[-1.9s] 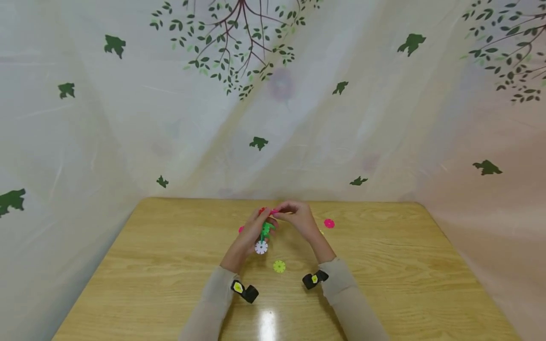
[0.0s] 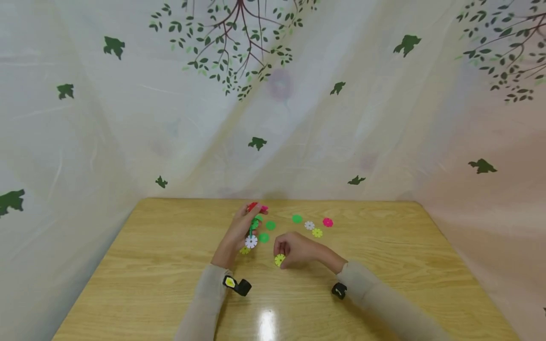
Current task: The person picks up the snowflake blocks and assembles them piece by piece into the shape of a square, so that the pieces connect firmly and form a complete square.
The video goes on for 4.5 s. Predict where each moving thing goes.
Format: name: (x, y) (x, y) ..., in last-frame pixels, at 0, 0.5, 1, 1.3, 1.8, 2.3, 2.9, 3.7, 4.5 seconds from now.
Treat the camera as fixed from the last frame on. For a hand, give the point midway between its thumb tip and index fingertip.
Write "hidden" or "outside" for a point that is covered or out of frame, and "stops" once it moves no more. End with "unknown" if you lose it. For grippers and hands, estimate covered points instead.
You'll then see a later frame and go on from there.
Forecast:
yellow snowflake block: (280, 260) (277, 220) (276, 208) (274, 209) (275, 208) (276, 206) (275, 207) (271, 206) (270, 205)
right hand: (280, 261) (279, 218) (279, 205) (278, 206) (278, 204) (279, 202) (278, 203) (293, 205) (318, 233)

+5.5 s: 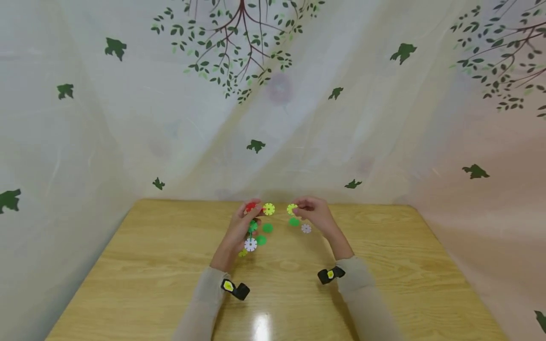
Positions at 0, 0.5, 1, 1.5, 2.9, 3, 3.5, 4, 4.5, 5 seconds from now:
yellow snowflake block: (292, 209) (280, 207) (279, 208) (281, 210) (284, 210) (284, 210) (283, 211) stops
right hand: (294, 208) (283, 207) (282, 207) (283, 209) (286, 212) (287, 212) (285, 213) (284, 212) (285, 210) (305, 217)

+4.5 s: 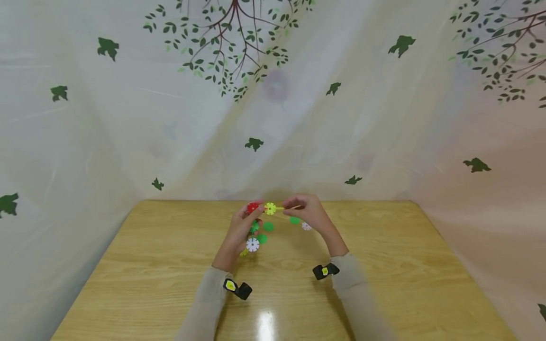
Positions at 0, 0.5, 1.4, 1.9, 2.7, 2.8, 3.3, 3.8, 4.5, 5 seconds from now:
white snowflake block: (306, 226) (306, 226) (305, 226) (302, 221) (284, 210) (283, 210) stops
right hand: (285, 208) (304, 215) (306, 227) (302, 221) (285, 207) (284, 207) (283, 206) stops

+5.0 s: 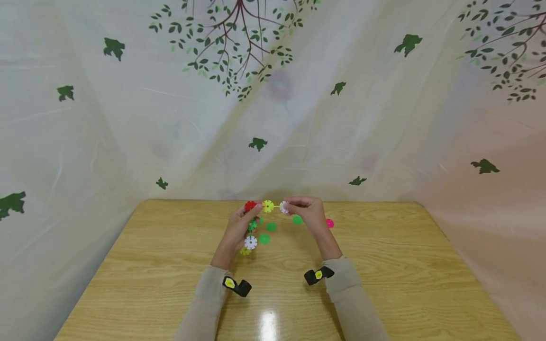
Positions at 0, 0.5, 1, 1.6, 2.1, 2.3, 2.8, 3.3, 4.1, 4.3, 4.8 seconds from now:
multicolored snowflake block assembly: (253, 225) (252, 225) (255, 226) (252, 228) (251, 230) (252, 230) (252, 231) (257, 231) (264, 255) (266, 258) (267, 264)
yellow snowflake block: (268, 207) (267, 206) (269, 206) (264, 206) (262, 207) (263, 208) (264, 208) (272, 211) (280, 235) (281, 237) (279, 241)
yellow snowflake block: (276, 207) (276, 207) (278, 206) (272, 207) (272, 208) (272, 209) (272, 210) (280, 211) (288, 235) (289, 237) (287, 240)
white snowflake block: (284, 207) (284, 208) (285, 206) (281, 208) (279, 209) (280, 209) (280, 210) (287, 211) (296, 235) stops
left hand: (262, 205) (262, 205) (263, 205) (264, 206) (265, 208) (266, 209) (267, 210) (270, 210) (272, 230) (275, 234) (279, 235)
right hand: (286, 203) (285, 203) (286, 202) (282, 203) (281, 204) (281, 205) (281, 206) (288, 207) (296, 231) stops

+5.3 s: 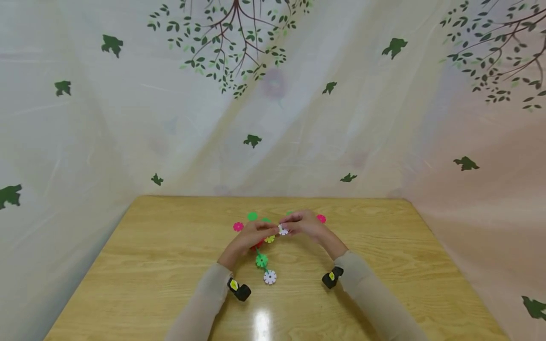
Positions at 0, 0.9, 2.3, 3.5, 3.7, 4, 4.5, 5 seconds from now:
multicolored snowflake block assembly: (262, 260) (265, 257) (274, 261) (286, 259) (288, 259) (289, 262) stops
pink snowflake block: (322, 219) (322, 219) (313, 219) (286, 222) stops
right hand: (282, 224) (303, 208) (313, 218) (288, 223) stops

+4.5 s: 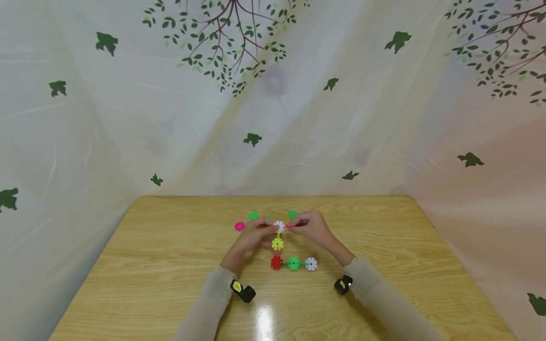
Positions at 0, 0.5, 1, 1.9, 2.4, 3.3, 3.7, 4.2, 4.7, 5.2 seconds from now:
multicolored snowflake block assembly: (293, 263) (294, 262) (294, 263) (293, 262) (291, 263) (290, 262) (290, 260) (287, 257) (285, 256) (288, 252)
yellow snowflake block: (277, 243) (277, 242) (278, 244) (275, 245) (274, 244) (272, 245) (271, 243) (268, 241) stops
yellow snowflake block: (278, 235) (278, 234) (279, 235) (275, 237) (274, 235) (272, 236) (271, 235) (267, 233) stops
white snowflake block: (279, 226) (278, 225) (280, 227) (275, 227) (274, 226) (272, 227) (272, 226) (268, 224) stops
pink snowflake block: (289, 226) (289, 225) (289, 227) (284, 227) (283, 227) (282, 228) (281, 226) (275, 224) stops
green snowflake block: (293, 214) (293, 214) (293, 214) (293, 214) (292, 214) (291, 221) (289, 226) (285, 223) (282, 221) (281, 220)
left hand: (279, 228) (279, 226) (280, 228) (276, 229) (275, 227) (275, 225) (274, 224) (271, 221) stops
right hand: (289, 228) (289, 227) (289, 228) (291, 224) (296, 211) (293, 220) (291, 224) (287, 221) (284, 219) (283, 217)

